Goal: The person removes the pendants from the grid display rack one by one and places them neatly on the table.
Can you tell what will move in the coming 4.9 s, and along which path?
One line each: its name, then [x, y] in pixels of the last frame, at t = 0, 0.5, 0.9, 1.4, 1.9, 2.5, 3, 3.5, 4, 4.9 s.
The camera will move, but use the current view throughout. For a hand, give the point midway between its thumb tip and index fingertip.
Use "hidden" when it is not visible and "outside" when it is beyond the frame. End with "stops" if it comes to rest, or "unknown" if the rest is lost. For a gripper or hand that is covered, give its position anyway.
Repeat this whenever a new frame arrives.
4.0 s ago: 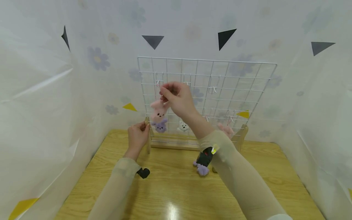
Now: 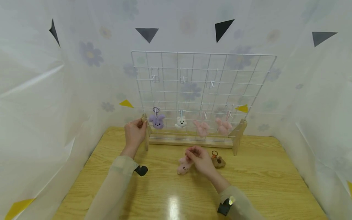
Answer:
pink plush bunny keychain: [184, 166] [183, 164] [181, 163] stops
right hand: [188, 152] [187, 148] [186, 147] [182, 146] [185, 146] [195, 143] [202, 140] [219, 130] [230, 122] [229, 115]

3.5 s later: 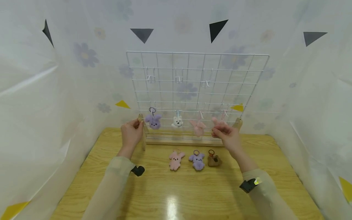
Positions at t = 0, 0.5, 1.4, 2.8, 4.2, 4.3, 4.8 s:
pink plush bunny keychain: [219, 123] [219, 123] [218, 126] [222, 128] [214, 142] [213, 144] [202, 151]
right hand: [215, 129] [226, 121] [224, 115] [228, 114] [220, 127] [218, 129] [208, 138]

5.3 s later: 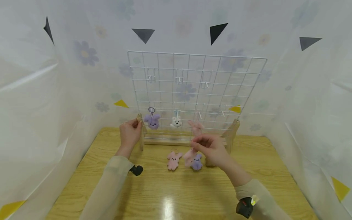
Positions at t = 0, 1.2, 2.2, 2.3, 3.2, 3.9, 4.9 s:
pink plush bunny keychain: [190, 157] [165, 166] [159, 167] [158, 167] [158, 165] [157, 162] [156, 162]
right hand: [194, 145] [165, 154] [160, 154] [159, 153] [158, 148] [160, 147] [179, 137]

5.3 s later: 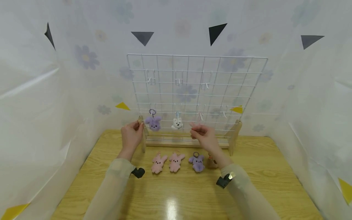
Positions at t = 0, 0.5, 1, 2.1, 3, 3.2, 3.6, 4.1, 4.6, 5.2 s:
pink plush bunny keychain: [195, 125] [195, 125] [197, 130] [196, 130] [198, 131] [197, 131] [197, 131] [198, 132] [198, 133] [202, 139]
right hand: [193, 131] [202, 123] [203, 120] [200, 118] [202, 116] [203, 116] [204, 116] [205, 118] [204, 120] [208, 123]

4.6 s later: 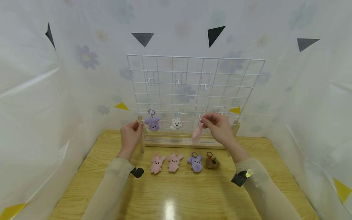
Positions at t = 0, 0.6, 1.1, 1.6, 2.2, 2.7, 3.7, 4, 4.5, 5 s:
pink plush bunny keychain: [197, 133] [201, 139] [205, 144] [211, 154] [218, 163] [224, 170] [229, 186] [227, 191] [223, 186] [220, 186]
right hand: [203, 121] [207, 123] [213, 130] [220, 139] [228, 151] [233, 160] [239, 175] [238, 178] [230, 173] [225, 170]

